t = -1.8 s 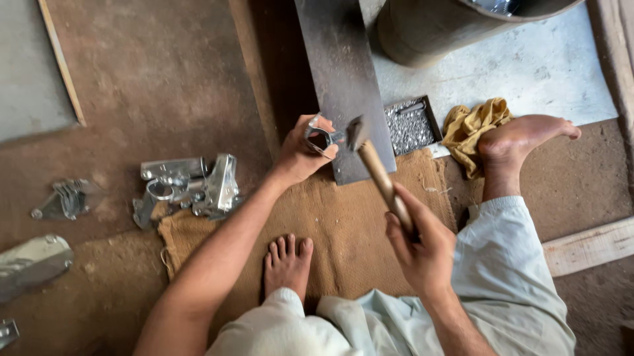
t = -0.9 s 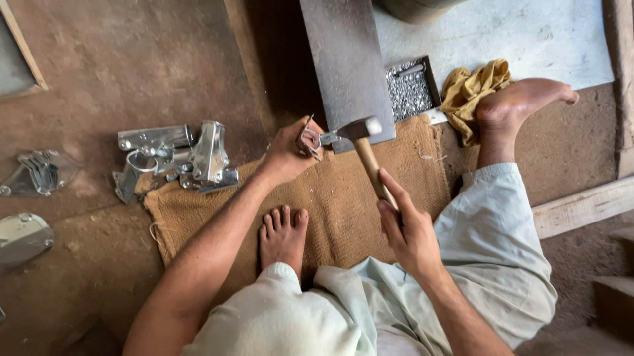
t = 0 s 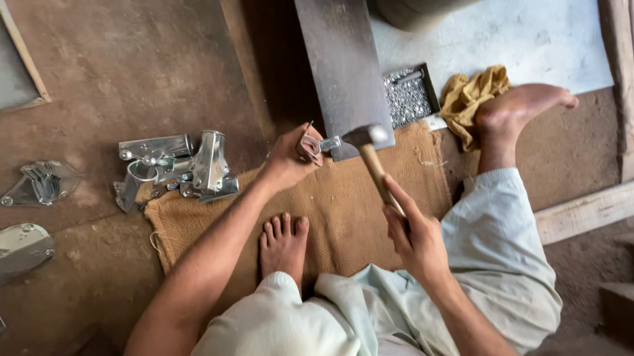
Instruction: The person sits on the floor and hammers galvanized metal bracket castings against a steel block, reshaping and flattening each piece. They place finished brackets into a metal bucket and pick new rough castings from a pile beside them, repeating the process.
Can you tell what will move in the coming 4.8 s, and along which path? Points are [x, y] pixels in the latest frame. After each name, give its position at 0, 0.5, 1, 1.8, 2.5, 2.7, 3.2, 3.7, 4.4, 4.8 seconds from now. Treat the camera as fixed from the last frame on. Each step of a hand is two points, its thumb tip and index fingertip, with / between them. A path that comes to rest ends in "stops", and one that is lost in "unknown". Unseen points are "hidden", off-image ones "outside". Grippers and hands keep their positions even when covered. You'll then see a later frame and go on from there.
wooden-handled hammer: [374, 166] [427, 174] [397, 164] [365, 223] [375, 232] stops
galvanized metal bracket: [314, 146] [317, 147] [317, 145] [297, 168] [333, 229] [326, 221] [305, 172] [328, 140] [320, 92] [290, 79]
left hand: [324, 158]/[320, 146] [328, 158]/[323, 147] [328, 157]/[322, 142] [296, 191]/[309, 184] [324, 243]/[342, 252] [318, 244]/[332, 248] [300, 192]/[296, 156] [326, 160]/[319, 123] [309, 121]/[302, 85] [281, 110]/[273, 72]
right hand: [385, 216]/[389, 182] [410, 216]/[408, 210] [401, 205]/[400, 207] [367, 233]/[363, 218] [351, 232]/[329, 208] [366, 203]/[358, 178] [387, 112]/[388, 108] [431, 129]/[425, 127] [367, 156]/[360, 147] [328, 187]/[323, 181]

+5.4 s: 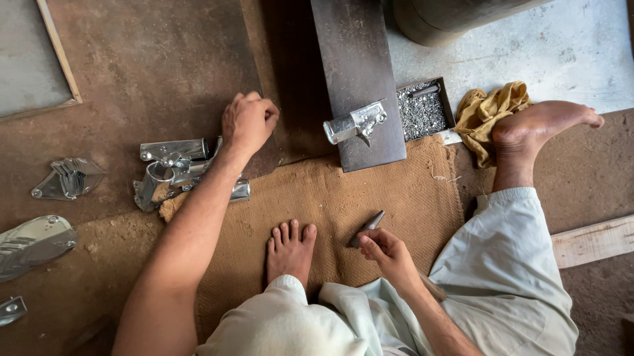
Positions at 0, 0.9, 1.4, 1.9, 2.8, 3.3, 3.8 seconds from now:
wooden-handled hammer: [376, 237] [376, 237] [376, 237] [391, 238] [415, 188] [403, 183] [383, 242]
galvanized metal bracket: [357, 124] [357, 124] [359, 121] [359, 141] [362, 143] [360, 144] [335, 153]
left hand: [277, 111]/[277, 108] [342, 218]/[340, 205] [353, 145]/[350, 103] [351, 158]/[359, 123] [354, 159]/[364, 125] [351, 163]/[360, 130] [336, 170]/[328, 135]
right hand: [364, 239]/[359, 239] [350, 218]/[343, 214] [368, 188]/[383, 160] [391, 269]/[401, 274] [409, 220]/[422, 224] [401, 215]/[411, 227] [386, 229]/[390, 235]

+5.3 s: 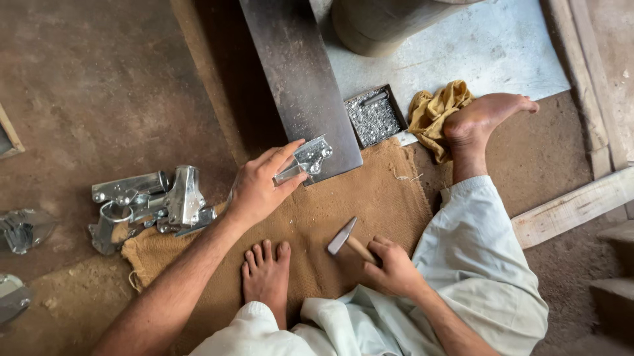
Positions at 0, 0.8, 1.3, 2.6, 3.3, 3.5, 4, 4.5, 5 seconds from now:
wooden-handled hammer: [357, 246] [385, 180] [369, 196] hidden hidden hidden [381, 218] [369, 200] [359, 197]
galvanized metal bracket: [305, 160] [308, 166] [309, 162] [246, 151] [284, 134] [283, 131] [288, 138] [304, 146] [304, 145]
left hand: [304, 178]/[300, 140] [304, 180]/[305, 144] [305, 185]/[308, 146] [252, 116]/[252, 113] [286, 119]/[278, 101] [289, 116]/[277, 90] [278, 105]/[286, 116] [299, 122]/[298, 127] [304, 123]/[296, 131]
right hand: [365, 267]/[373, 259] [384, 196]/[398, 207] [353, 210]/[371, 233] [479, 125]/[509, 111] [481, 122]/[513, 109] [482, 119]/[511, 107] [383, 269]/[379, 269] [381, 247]/[376, 258] [370, 226]/[380, 234]

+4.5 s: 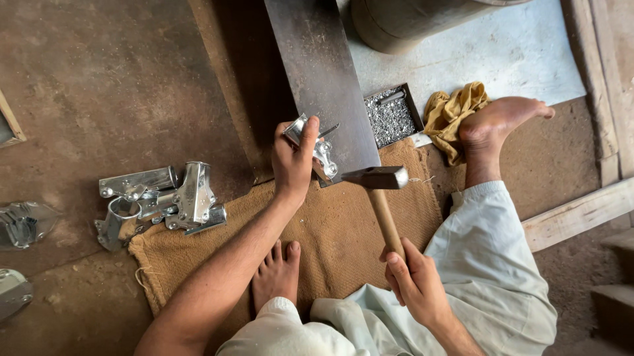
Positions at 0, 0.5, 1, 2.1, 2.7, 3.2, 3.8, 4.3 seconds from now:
wooden-handled hammer: [381, 208] [372, 205] [462, 239] [360, 268] [357, 260] [369, 208] [479, 274] [355, 265]
galvanized metal bracket: [315, 148] [314, 147] [313, 147] [286, 161] [308, 154] [312, 157] [314, 156] outside
left hand: [311, 124]/[308, 128] [315, 124]/[305, 131] [316, 129]/[308, 131] [285, 132]/[281, 147] [307, 127]/[303, 140] [316, 133]/[304, 141] [318, 132]/[306, 145] [386, 10]/[385, 8]
right hand: [392, 255]/[384, 265] [380, 234]/[390, 241] [436, 267]/[419, 245] [332, 177]/[331, 168] [356, 289]/[366, 283] [371, 233]/[373, 241] [377, 228]/[378, 224] [369, 278]/[379, 282]

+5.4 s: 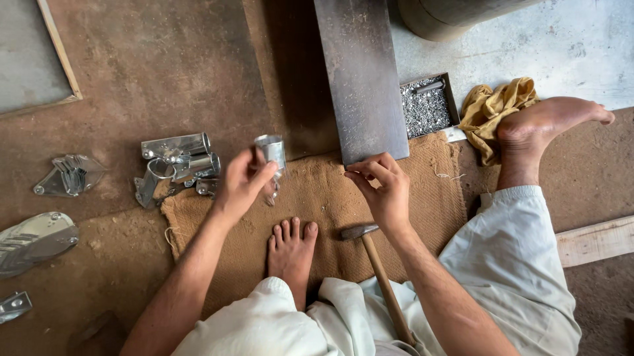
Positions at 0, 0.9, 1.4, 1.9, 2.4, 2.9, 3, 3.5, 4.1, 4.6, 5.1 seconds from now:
wooden-handled hammer: [376, 263] [376, 263] [374, 259] [407, 233] [379, 194] [461, 313] [382, 197] [376, 200] [393, 254] [389, 245] [389, 245]
galvanized metal bracket: [269, 165] [328, 202] [338, 175] [341, 170] [339, 171] [340, 171] [339, 171] [339, 173] [330, 200] [313, 214] [315, 209]
left hand: [275, 167]/[272, 162] [335, 214]/[318, 199] [346, 184]/[328, 172] [351, 175]/[331, 166] [352, 172]/[330, 162] [353, 175]/[331, 166] [351, 173]/[329, 171] [351, 176]/[330, 162] [340, 186]/[331, 155] [315, 214]/[310, 197] [307, 204]/[306, 201]
right hand: [348, 175]/[352, 167] [347, 203]/[341, 194] [372, 281]/[381, 277] [402, 246]/[404, 256] [389, 225]/[400, 238] [391, 229]/[399, 230] [386, 217]/[396, 220] [385, 222]/[400, 224] [402, 261]/[400, 257] [364, 185]/[364, 178] [341, 211]/[344, 202]

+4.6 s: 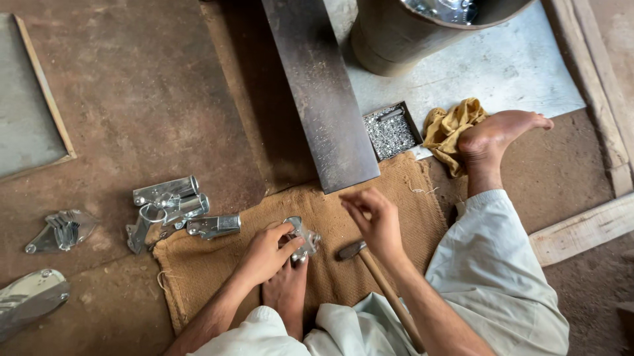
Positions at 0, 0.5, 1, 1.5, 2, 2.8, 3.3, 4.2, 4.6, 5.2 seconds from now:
wooden-handled hammer: [377, 277] [377, 277] [377, 277] [377, 277] [375, 267] [375, 191] [376, 211] [404, 210] [379, 240] hidden
galvanized metal bracket: [300, 239] [302, 234] [294, 225] [285, 232] [319, 157] [301, 172] [308, 187] [311, 187] [304, 180] [325, 233]
left hand: [302, 240]/[296, 225] [294, 231]/[293, 229] [300, 234]/[293, 225] [301, 258]/[305, 243] [330, 173]/[324, 151] [320, 182]/[313, 172] [315, 195]/[312, 188] [323, 194]/[314, 186] [323, 196]/[310, 190] [322, 260]/[325, 255]
right hand: [344, 206]/[343, 200] [326, 233]/[328, 225] [305, 243]/[305, 239] [315, 243]/[311, 227] [378, 303]/[384, 297] [385, 230]/[402, 205] [390, 254]/[393, 219] [389, 252]/[394, 252] [377, 260]/[383, 273] [347, 243]/[328, 225]

